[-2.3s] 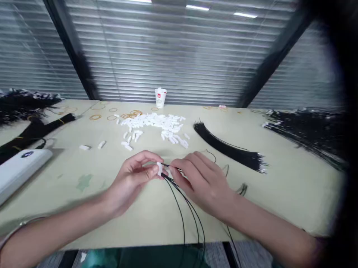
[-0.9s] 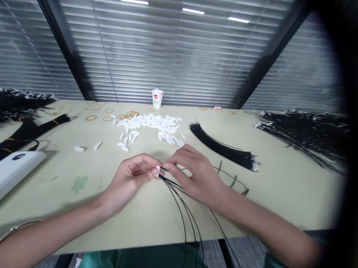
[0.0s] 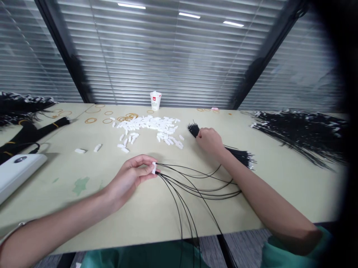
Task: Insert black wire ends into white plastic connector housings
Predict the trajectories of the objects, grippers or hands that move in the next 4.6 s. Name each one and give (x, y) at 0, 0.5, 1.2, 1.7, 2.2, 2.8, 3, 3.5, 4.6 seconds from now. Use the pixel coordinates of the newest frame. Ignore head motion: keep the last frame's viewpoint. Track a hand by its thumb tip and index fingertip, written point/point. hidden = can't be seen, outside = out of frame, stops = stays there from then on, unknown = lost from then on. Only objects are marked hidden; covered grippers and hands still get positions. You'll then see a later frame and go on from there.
thin black wire: hidden (208, 141) (183, 169) (184, 166) (185, 167) (187, 163) (187, 163) (187, 164) (191, 171)
right hand: (197, 136)/(200, 134) (199, 130)/(189, 125) (165, 171)/(160, 170) (171, 164)/(170, 164) (171, 164)/(171, 163) (173, 167)/(168, 167) (172, 169)/(168, 168) (170, 169)/(168, 168) (169, 169)/(168, 175)

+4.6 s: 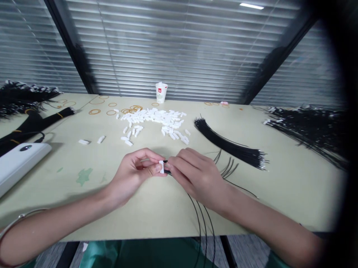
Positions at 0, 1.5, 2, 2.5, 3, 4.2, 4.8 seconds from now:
white connector with black wires attached: (162, 167) (157, 160) (156, 159) (156, 160) (158, 160) (161, 165) (160, 175)
thin black wire: hidden hidden hidden hidden (229, 140) (189, 184) (197, 171)
left hand: (165, 165)/(164, 162) (157, 158)/(158, 155) (157, 158)/(157, 155) (158, 157)/(158, 156) (159, 159)/(160, 153) (163, 163)/(164, 159) (160, 171)/(162, 167)
right hand: (174, 165)/(172, 171) (210, 125)/(207, 127) (205, 132)/(209, 131) (211, 131)/(211, 132) (214, 131)/(211, 132) (159, 204)/(139, 203) (175, 179)/(170, 183)

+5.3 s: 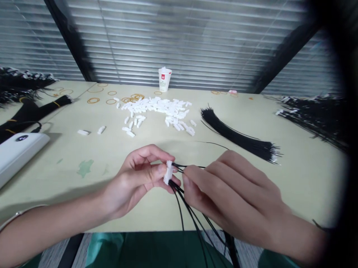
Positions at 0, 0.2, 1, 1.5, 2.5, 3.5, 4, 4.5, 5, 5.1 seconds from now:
white connector with black wires attached: (168, 173) (169, 173) (169, 173) (170, 172) (170, 170) (170, 162) (178, 180) (171, 168) stops
left hand: (169, 168)/(171, 162) (169, 168)/(172, 163) (170, 168)/(171, 163) (171, 169)/(172, 164) (173, 168)/(173, 165) (171, 158)/(178, 154) (180, 175)/(187, 172) (172, 164)/(174, 156) (172, 163)/(176, 160) (172, 162)/(176, 160)
right hand: (186, 181)/(188, 177) (186, 181)/(188, 180) (185, 180)/(196, 192) (186, 178)/(198, 193) (189, 173)/(187, 184) (205, 134)/(200, 149) (210, 113)/(179, 117) (204, 127)/(200, 128) unknown

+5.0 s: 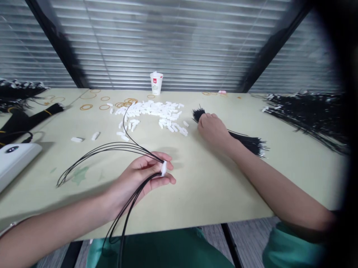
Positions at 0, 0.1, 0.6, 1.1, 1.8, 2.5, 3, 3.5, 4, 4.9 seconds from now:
white connector with black wires attached: (164, 169) (164, 169) (163, 169) (165, 172) (166, 173) (167, 175) (168, 179) (166, 181) (161, 173) (111, 117)
thin black wire: hidden (226, 132) (191, 148) (189, 152) (189, 156) (187, 156) (186, 163) (187, 168) (196, 170) hidden
left hand: (166, 164)/(170, 160) (166, 163)/(170, 161) (165, 161)/(172, 161) (169, 163)/(171, 167) (169, 164)/(172, 170) (169, 168)/(173, 171) (169, 172)/(174, 176) (169, 174)/(172, 175) (163, 161)/(169, 165) (118, 118)/(114, 117)

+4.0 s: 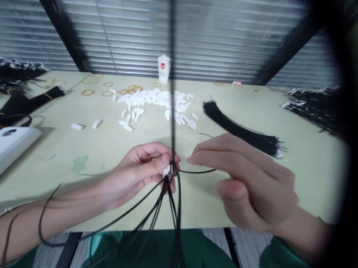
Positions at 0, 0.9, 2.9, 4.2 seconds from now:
white connector with black wires attached: (167, 170) (110, 102) hidden hidden
left hand: (170, 156)/(177, 161) (120, 105)/(116, 102) (145, 126)/(144, 123) (171, 128)/(177, 114)

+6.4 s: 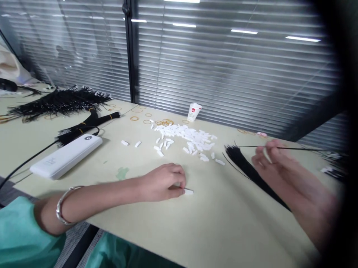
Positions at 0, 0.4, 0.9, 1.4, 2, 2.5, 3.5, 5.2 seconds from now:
white plastic connector housing: (188, 192) (188, 193) (192, 200) (193, 200) (193, 203) (191, 207) (190, 208) (193, 208)
pair of thin black wires: hidden (237, 164) (240, 175) (230, 191) (230, 189) (228, 199) (225, 207) hidden
left hand: (184, 192)/(184, 191) (183, 191)/(182, 192) (187, 200)/(187, 203) (188, 199)/(186, 204) (187, 198)/(188, 201) (187, 197)/(190, 204) (186, 197)/(188, 205) (187, 201)/(189, 207)

